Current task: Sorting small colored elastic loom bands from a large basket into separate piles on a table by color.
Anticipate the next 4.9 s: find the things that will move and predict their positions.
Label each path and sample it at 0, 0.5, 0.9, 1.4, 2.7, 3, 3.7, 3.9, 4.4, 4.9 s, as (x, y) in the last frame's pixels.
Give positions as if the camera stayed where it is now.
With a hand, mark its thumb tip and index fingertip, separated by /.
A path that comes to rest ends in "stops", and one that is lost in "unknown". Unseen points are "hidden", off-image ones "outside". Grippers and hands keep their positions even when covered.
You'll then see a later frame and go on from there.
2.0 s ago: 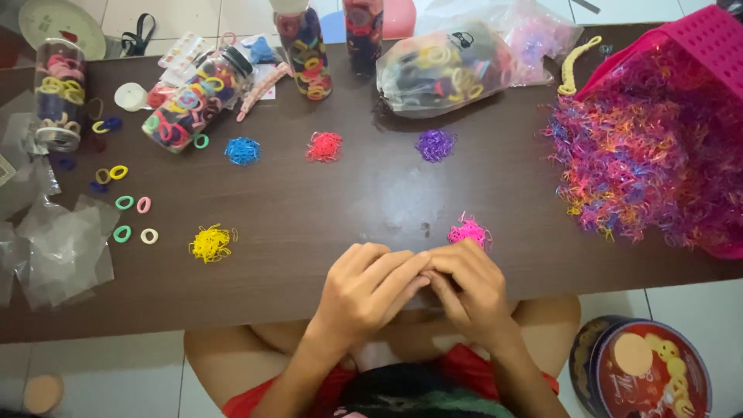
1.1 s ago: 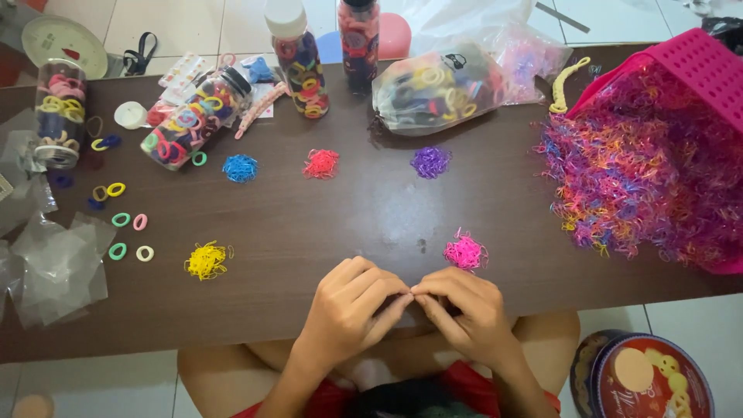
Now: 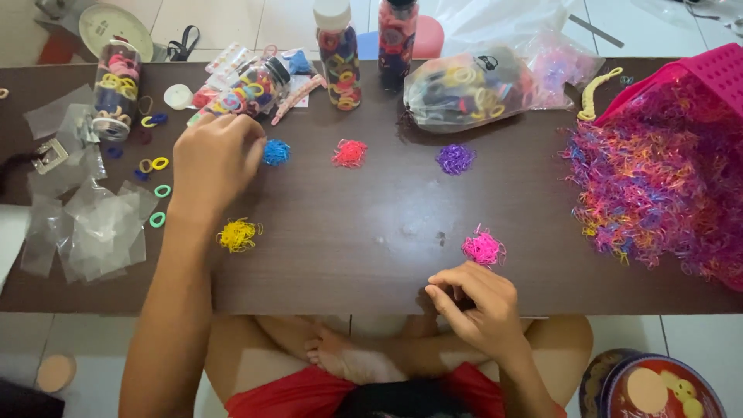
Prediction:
small red loom band: hidden hidden hidden (584, 210) (516, 196) (428, 239) (345, 152) (345, 143) hidden hidden
left hand: (258, 142)/(252, 139) (266, 150)/(263, 147) (279, 159)/(282, 156) (280, 158)/(282, 154) (335, 187)/(341, 181) (391, 240)/(405, 237) (355, 180)/(345, 153) (357, 178)/(346, 146) (356, 181)/(348, 154) (365, 192)/(366, 183)
right hand: (432, 289)/(435, 284) (427, 287)/(430, 283) (533, 265)/(534, 263) (596, 217)/(596, 206) (520, 193)/(524, 197) (431, 237)/(429, 241) (406, 249)/(408, 241) (405, 249)/(405, 242) (409, 255)/(411, 250) (562, 168)/(560, 154)

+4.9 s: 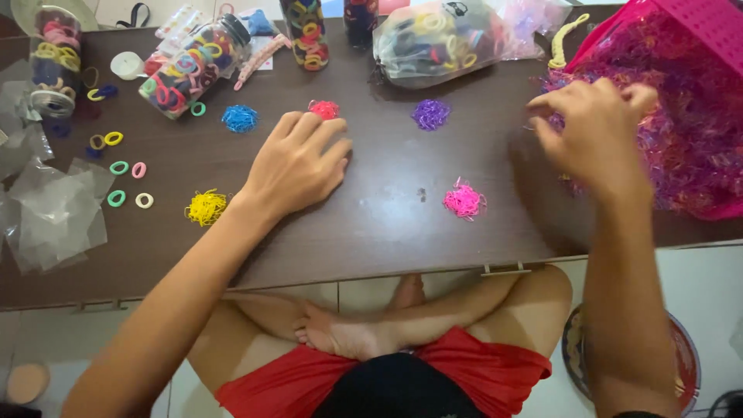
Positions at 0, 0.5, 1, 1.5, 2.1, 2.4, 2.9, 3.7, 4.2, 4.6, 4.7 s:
small purple loom band: hidden (528, 119) (518, 121) (456, 88) (450, 100) (446, 106) hidden hidden hidden hidden hidden
left hand: (343, 153)/(344, 142) (433, 156)/(423, 150) (436, 159)/(426, 153) (436, 163)/(426, 155) (438, 161)/(423, 162) (438, 160)/(422, 163) (437, 163)/(429, 154) (434, 166)/(426, 158) (435, 166)/(425, 159) (480, 224)/(492, 166) (478, 230)/(499, 179)
right hand: (538, 119)/(535, 106) (546, 122)/(536, 111) (531, 118)/(532, 115) (470, 92)/(465, 84) (458, 116)/(458, 100) (455, 113)/(452, 106) (565, 70)/(550, 69) (547, 96)/(551, 91) (496, 149)/(485, 149) (520, 107)/(513, 97) (527, 108)/(519, 102)

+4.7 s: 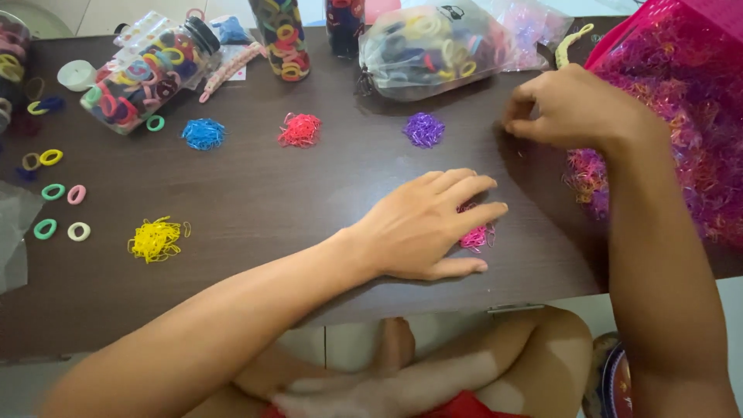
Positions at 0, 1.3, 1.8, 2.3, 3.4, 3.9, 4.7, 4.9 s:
small yellow loom band: hidden (568, 163) (551, 143) (513, 130) (442, 139) (435, 147) (432, 144) (422, 135)
left hand: (477, 266)/(499, 208) (476, 258)/(490, 221) (476, 259)/(491, 222) (474, 259)/(489, 221) (435, 152)/(426, 125) (431, 146)/(426, 146) (424, 139)/(418, 147) (415, 134)/(409, 140)
right hand: (523, 128)/(513, 121) (587, 173)/(582, 150) (566, 144)/(563, 144) (529, 129)/(521, 117) (449, 143)/(453, 136) (439, 146)/(444, 145) (448, 146)/(449, 142) (464, 119)/(466, 110)

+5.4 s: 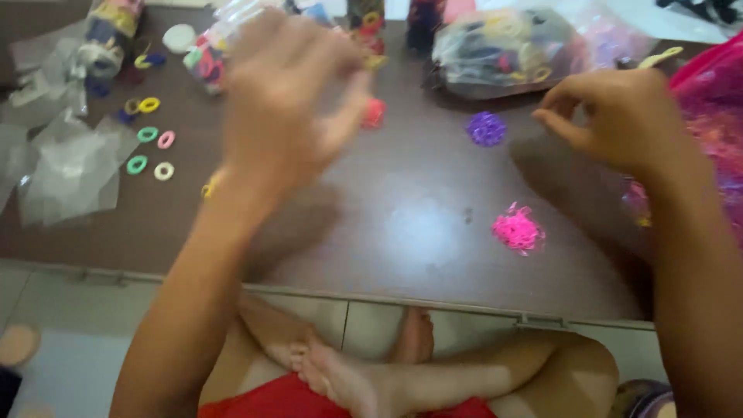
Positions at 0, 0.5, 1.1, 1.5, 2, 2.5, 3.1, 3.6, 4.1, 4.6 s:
small yellow loom band: (368, 65) (207, 160) hidden hidden hidden hidden hidden hidden hidden hidden
pile of yellow loom bands: (214, 187) (214, 187) (214, 187) (231, 189) (227, 189) (226, 189) (226, 192) (227, 195) (228, 195) (226, 186)
left hand: (361, 70)/(355, 66) (196, 169)/(195, 165) (254, 195)/(230, 136) (258, 193)/(244, 152) (250, 187)/(242, 165) (257, 203)/(244, 159) (251, 206)/(248, 178) (250, 204)/(249, 186) (251, 203)/(249, 189) (249, 202)/(242, 165)
right hand: (552, 117)/(551, 104) (548, 110)/(549, 96) (556, 107)/(557, 91) (551, 110)/(550, 101) (550, 111)/(551, 106) (550, 114)/(551, 104) (550, 116)/(550, 108) (551, 115)/(552, 105) (552, 114)/(553, 104) (639, 76)/(630, 57)

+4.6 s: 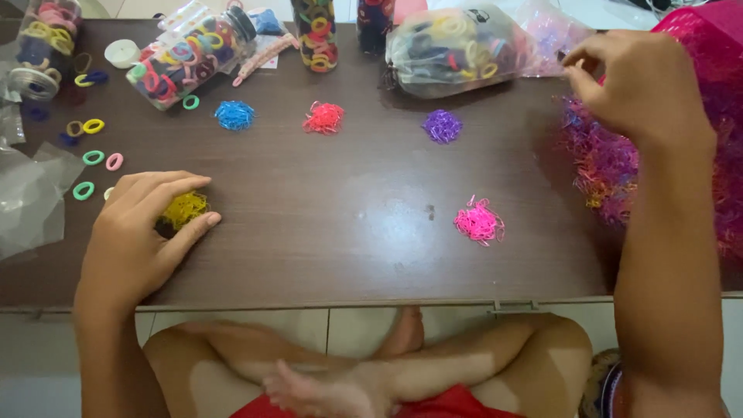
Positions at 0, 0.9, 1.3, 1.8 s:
small thin loom band: hidden (548, 132) (524, 119) (446, 126)
left hand: (214, 223)/(204, 185) (215, 226)/(187, 178) (340, 178)/(336, 126) (444, 144)/(447, 123)
right hand: (582, 69)/(573, 52) (559, 138)/(555, 124) (535, 119)/(532, 111) (455, 119)/(455, 123)

